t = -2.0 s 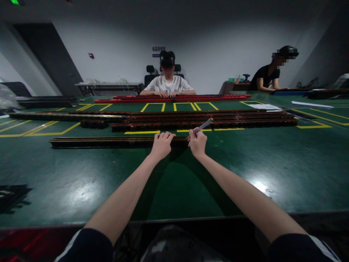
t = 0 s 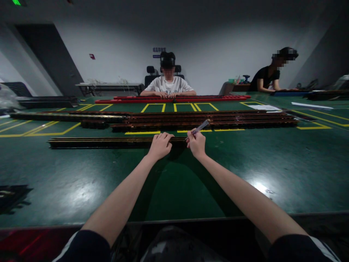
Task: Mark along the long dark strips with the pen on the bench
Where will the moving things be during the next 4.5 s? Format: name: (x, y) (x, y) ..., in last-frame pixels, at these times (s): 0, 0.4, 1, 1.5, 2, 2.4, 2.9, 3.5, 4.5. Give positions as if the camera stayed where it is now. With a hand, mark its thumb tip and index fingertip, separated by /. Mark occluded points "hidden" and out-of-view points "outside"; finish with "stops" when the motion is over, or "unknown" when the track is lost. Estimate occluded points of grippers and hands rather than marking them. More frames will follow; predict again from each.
bundle of long dark strips: (124, 143) (124, 143) (124, 143) (122, 143) (120, 143) (120, 143) (120, 143) (117, 143) (117, 143)

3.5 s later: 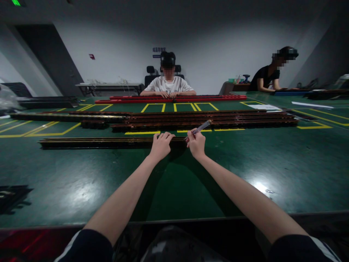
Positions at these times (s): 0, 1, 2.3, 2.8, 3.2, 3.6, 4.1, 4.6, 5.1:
grey marking pen: (200, 129) (198, 129) (198, 129) (199, 129) (200, 128) (201, 128) (203, 128) (203, 131) (192, 142)
left hand: (166, 142)/(175, 137) (169, 142)/(174, 137) (171, 142)/(174, 137) (169, 142)/(174, 137) (168, 142)/(174, 137) (168, 142)/(174, 137) (169, 141)/(168, 137) (157, 141)/(153, 138) (171, 141)/(166, 137)

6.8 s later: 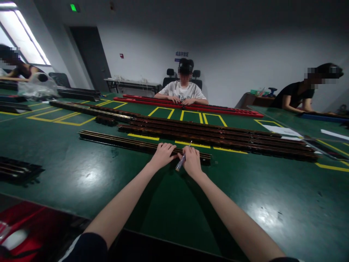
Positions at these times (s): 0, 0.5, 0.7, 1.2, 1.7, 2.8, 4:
grey marking pen: (182, 160) (182, 160) (184, 160) (194, 155) (186, 161) (192, 156) (190, 158)
bundle of long dark strips: (144, 147) (144, 147) (144, 147) (155, 149) (169, 155) (185, 155) (209, 159)
left hand: (176, 153)/(176, 147) (175, 154)/(176, 147) (172, 154)/(172, 146) (159, 150)/(155, 144) (174, 154)/(168, 148) (159, 151)/(157, 146) (159, 149)/(156, 144)
right hand: (180, 153)/(181, 154) (178, 152)/(182, 155) (178, 152)/(183, 154) (192, 149)/(194, 151) (183, 153)/(184, 155) (192, 157)/(192, 153) (193, 158)/(191, 154)

